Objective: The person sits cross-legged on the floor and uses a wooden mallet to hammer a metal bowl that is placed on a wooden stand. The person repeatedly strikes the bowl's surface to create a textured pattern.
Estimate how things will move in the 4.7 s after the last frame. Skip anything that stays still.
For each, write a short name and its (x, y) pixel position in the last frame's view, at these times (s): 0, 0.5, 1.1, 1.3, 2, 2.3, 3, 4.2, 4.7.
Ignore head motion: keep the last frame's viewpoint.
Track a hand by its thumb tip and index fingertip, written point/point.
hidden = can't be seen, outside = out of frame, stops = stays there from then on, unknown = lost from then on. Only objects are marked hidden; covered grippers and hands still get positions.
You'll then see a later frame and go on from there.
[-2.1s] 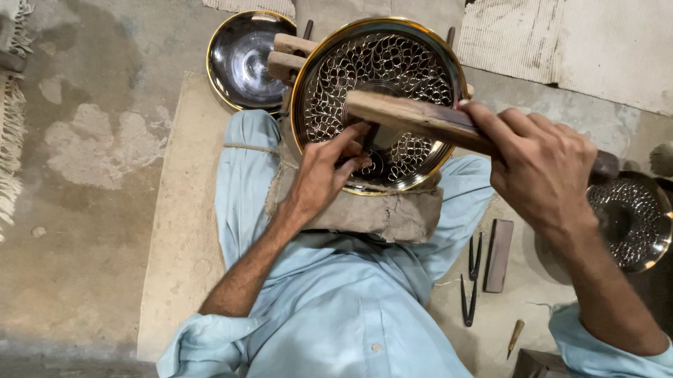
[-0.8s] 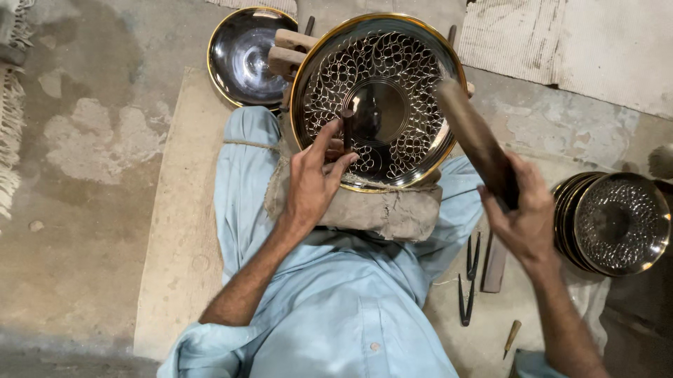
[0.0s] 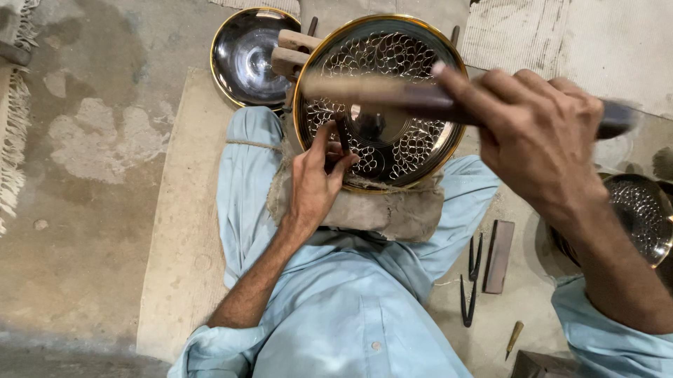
long wooden mallet stick: (463, 105) (470, 118) (500, 195) (485, 210) (472, 182) (477, 141) (455, 102) (512, 158) (522, 168)
small dark metal chisel: (344, 138) (350, 138) (407, 169) (407, 172) (387, 144) (352, 135) (357, 140) (393, 153) (395, 158)
left hand: (354, 156)/(338, 121) (361, 155)/(344, 118) (379, 172)/(414, 161) (381, 162)/(416, 161) (373, 165)/(392, 132) (365, 158)/(349, 120) (367, 166)/(354, 129) (379, 176)/(393, 138) (381, 179)/(398, 141)
right hand: (477, 108)/(446, 71) (486, 122)/(451, 92) (471, 209)/(495, 199) (480, 219)/(494, 208) (491, 207)/(493, 183) (484, 178)/(498, 133) (494, 136)/(472, 82) (501, 185)/(523, 144) (500, 206)/(525, 167)

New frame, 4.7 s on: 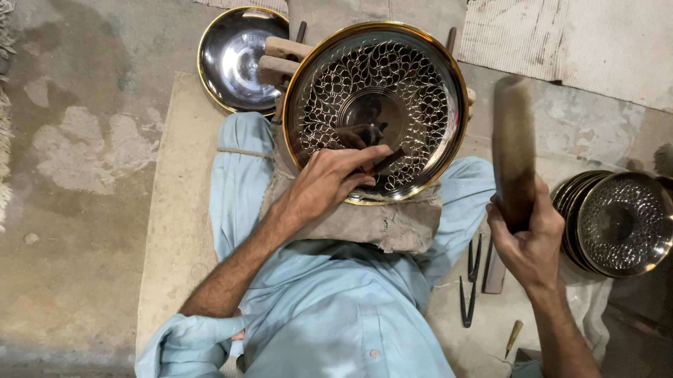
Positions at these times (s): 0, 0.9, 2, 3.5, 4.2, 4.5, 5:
long wooden mallet stick: (515, 168) (470, 215) (477, 137) (467, 203) (460, 175) (464, 146) (462, 121)
small dark metal chisel: (386, 162) (382, 172) (334, 160) (402, 177) (375, 157) (343, 152) (344, 157)
left hand: (373, 183)/(388, 144) (363, 182)/(394, 161) (349, 175)/(333, 156) (370, 178)/(405, 164) (364, 177)/(378, 140) (355, 171)/(339, 133) (356, 173)/(340, 142)
right hand: (494, 206)/(517, 167) (478, 234)/(489, 205) (479, 142)/(425, 118) (477, 224)/(485, 209) (487, 199)/(484, 174) (484, 175)/(486, 132) (481, 118)/(451, 89)

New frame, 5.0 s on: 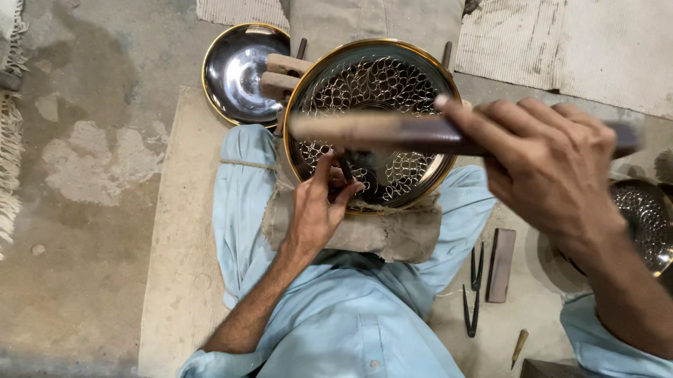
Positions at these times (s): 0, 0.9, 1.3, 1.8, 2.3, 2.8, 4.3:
long wooden mallet stick: (463, 134) (456, 127) (498, 154) (522, 204) (475, 256) (488, 222) (469, 162)
small dark metal chisel: (346, 169) (358, 163) (379, 171) (393, 187) (405, 205) (395, 181) (367, 164)
left hand: (358, 185)/(342, 154) (363, 188)/(354, 150) (369, 193)/(377, 156) (374, 204)/(398, 173) (375, 214)/(412, 194) (380, 195)/(408, 166) (363, 186)/(362, 148)
right hand: (481, 131)/(451, 104) (489, 156)/(471, 123) (497, 184)/(514, 143) (492, 227)/(513, 202) (465, 256)/(479, 238) (469, 242)/(502, 216) (498, 183)/(480, 146)

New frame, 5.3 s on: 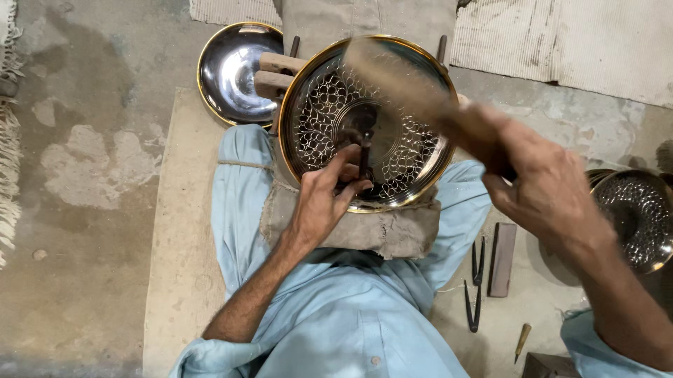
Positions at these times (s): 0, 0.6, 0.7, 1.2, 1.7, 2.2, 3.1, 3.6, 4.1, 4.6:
long wooden mallet stick: (463, 126) (481, 177) (510, 160) (505, 234) (486, 227) (467, 223) (496, 216) (510, 164) (483, 129) (471, 122)
small dark metal chisel: (364, 162) (384, 172) (387, 175) (403, 191) (411, 201) (412, 199) (402, 182) (378, 165) (369, 156) (356, 158)
left hand: (364, 186)/(358, 149) (374, 191)/(384, 152) (374, 195)/(388, 159) (380, 201)/(409, 175) (382, 194)/(417, 187) (379, 190)/(419, 184) (374, 193)/(411, 168) (369, 181)/(376, 145) (361, 179)/(361, 144) (367, 178)/(348, 140)
right hand: (495, 161)/(486, 107) (506, 186)/(501, 158) (496, 199)/(513, 171) (484, 239)/(496, 222) (492, 249)/(508, 227) (475, 253)/(485, 230) (491, 223)/(499, 196) (495, 189)/(505, 137) (503, 173)/(493, 117) (501, 143)/(490, 98)

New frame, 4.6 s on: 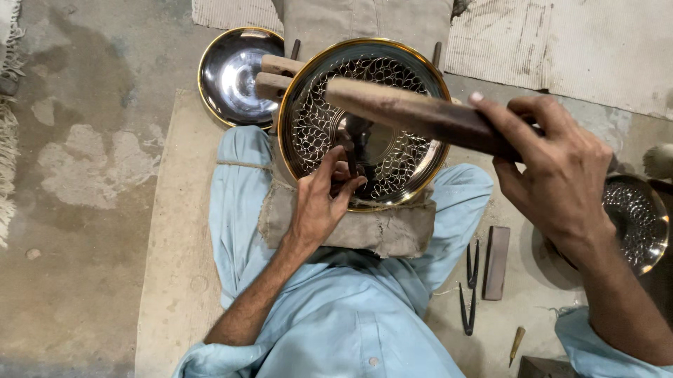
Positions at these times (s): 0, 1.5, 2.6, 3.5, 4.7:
long wooden mallet stick: (463, 126) (484, 137) (470, 211) (487, 227) (469, 139)
small dark metal chisel: (351, 161) (375, 164) (391, 173) (407, 189) (372, 153)
left hand: (361, 181)/(343, 143) (365, 184)/(372, 150) (370, 193)/(396, 161) (380, 181)/(415, 177) (362, 174)/(367, 138)
right hand: (492, 148)/(481, 103) (499, 189)/(506, 136) (484, 242)/(487, 201) (472, 242)/(493, 225) (490, 160)/(479, 122)

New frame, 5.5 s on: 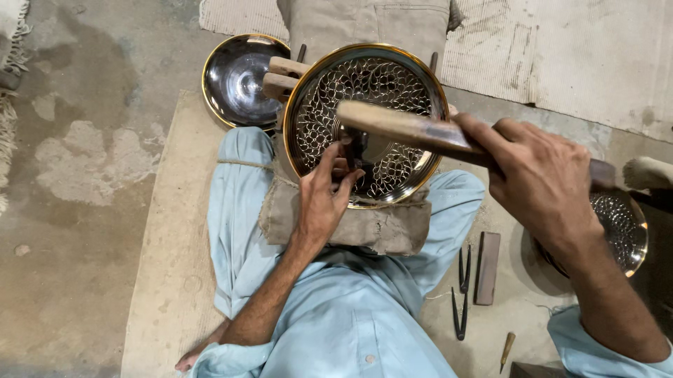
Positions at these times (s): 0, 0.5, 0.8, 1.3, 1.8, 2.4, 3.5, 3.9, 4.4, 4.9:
long wooden mallet stick: (468, 143) (443, 118) (436, 113) (472, 118) (483, 153) (480, 144) (465, 184) (512, 178) (474, 200) (493, 200)
small dark metal chisel: (349, 156) (347, 159) (347, 159) (365, 154) (364, 159) (377, 158) (387, 166) (386, 172) (386, 153) (408, 173)
left hand: (356, 173)/(347, 140) (361, 172)/(344, 146) (360, 173)/(341, 143) (367, 173)/(358, 139) (366, 175)/(363, 141) (370, 177)/(375, 142) (376, 188)/(392, 155) (372, 190)/(397, 159) (374, 172)/(392, 139) (382, 179)/(414, 166)
right hand: (484, 156)/(467, 120) (479, 151)/(471, 97) (473, 146)/(457, 89) (487, 154)/(488, 103) (491, 165)/(473, 138) (492, 170)/(496, 129) (487, 201)/(483, 173) (478, 209)/(496, 185) (473, 230)/(488, 195) (464, 219)/(487, 209)

